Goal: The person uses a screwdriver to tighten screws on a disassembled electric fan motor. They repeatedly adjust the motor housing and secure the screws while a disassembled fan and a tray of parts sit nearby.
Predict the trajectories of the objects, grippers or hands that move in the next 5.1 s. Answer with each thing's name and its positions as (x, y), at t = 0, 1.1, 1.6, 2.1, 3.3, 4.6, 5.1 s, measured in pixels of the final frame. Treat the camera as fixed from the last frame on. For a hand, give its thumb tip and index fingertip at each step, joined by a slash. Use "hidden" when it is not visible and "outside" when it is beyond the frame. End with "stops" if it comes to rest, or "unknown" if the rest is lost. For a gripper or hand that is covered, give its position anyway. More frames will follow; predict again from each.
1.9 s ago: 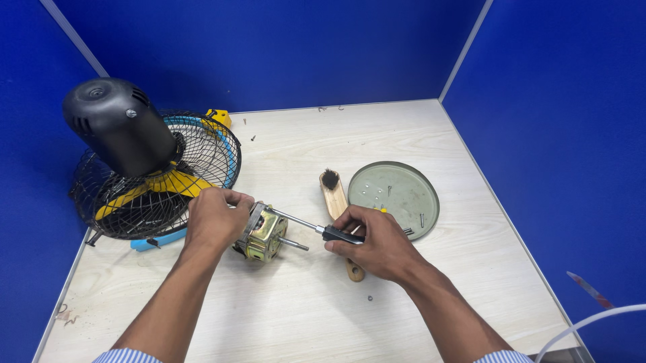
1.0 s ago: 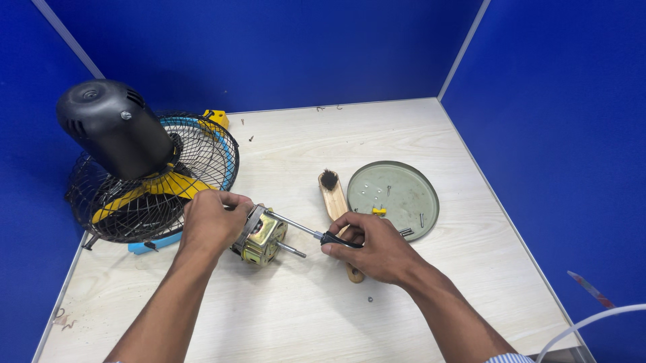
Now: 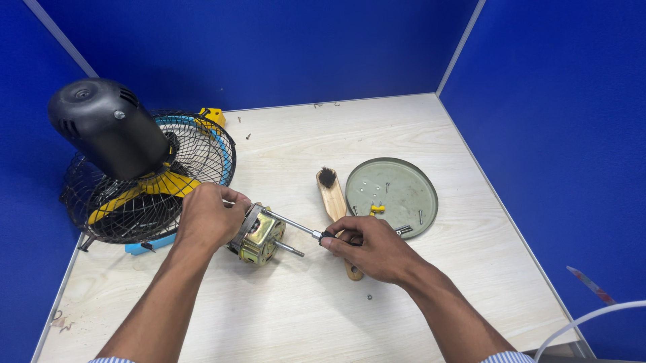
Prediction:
metal fan motor with shaft: (257, 236) (257, 237) (256, 242) (255, 244) (255, 251) (254, 254) (251, 256)
left hand: (245, 206)/(247, 208) (247, 204)/(248, 210) (246, 212)/(247, 215) (245, 214)/(249, 223) (248, 224)/(248, 226) stops
right hand: (324, 246)/(330, 246) (325, 251)/(325, 237) (330, 250)/(329, 234) (332, 252)/(331, 233) (331, 252)/(331, 237) (330, 255)/(334, 243) (328, 259)/(330, 245)

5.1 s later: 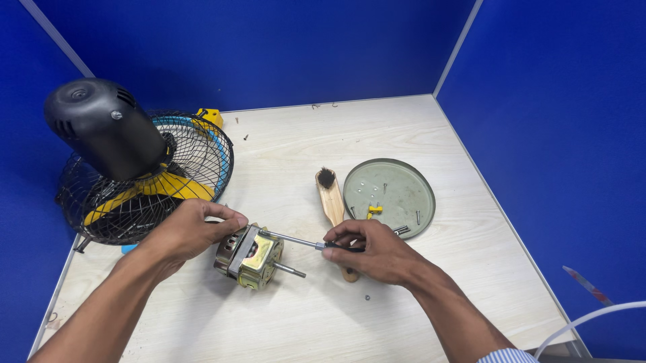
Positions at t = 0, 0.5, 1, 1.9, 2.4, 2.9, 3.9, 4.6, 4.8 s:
black-handled screwdriver: (325, 247) (322, 250) (320, 254) (319, 259) (320, 259) (317, 260) (317, 254) stops
left hand: (244, 224)/(245, 230) (239, 226)/(241, 228) (239, 224)/(241, 220) (243, 219)/(241, 221) (243, 218)/(239, 219) (241, 218)/(239, 219) (237, 216)/(237, 219) (259, 223)/(242, 223) (258, 224)/(241, 224)
right hand: (326, 260)/(329, 246) (323, 262)/(327, 254) (320, 270)/(324, 256) (319, 269)/(327, 268) (318, 269)/(326, 267) (314, 265)/(324, 267) (315, 253)/(324, 265) (314, 269)/(326, 261) (316, 251)/(324, 268)

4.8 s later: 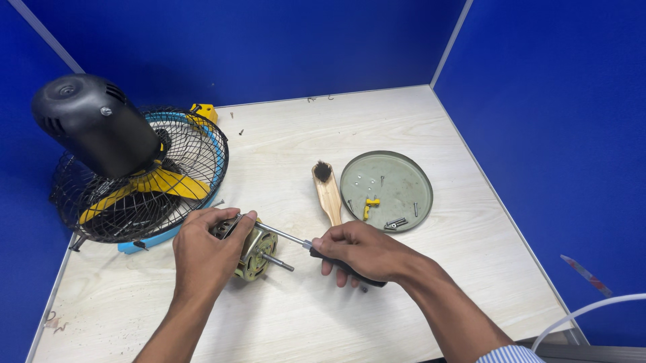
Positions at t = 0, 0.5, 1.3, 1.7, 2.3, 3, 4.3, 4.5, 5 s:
right hand: (312, 244)/(321, 261) (313, 244)/(323, 267) (310, 240)/(320, 259) (311, 241)/(317, 255) (311, 253)/(322, 248) (313, 242)/(320, 263) (313, 246)/(326, 257) (313, 255)/(325, 246) (311, 247)/(325, 248)

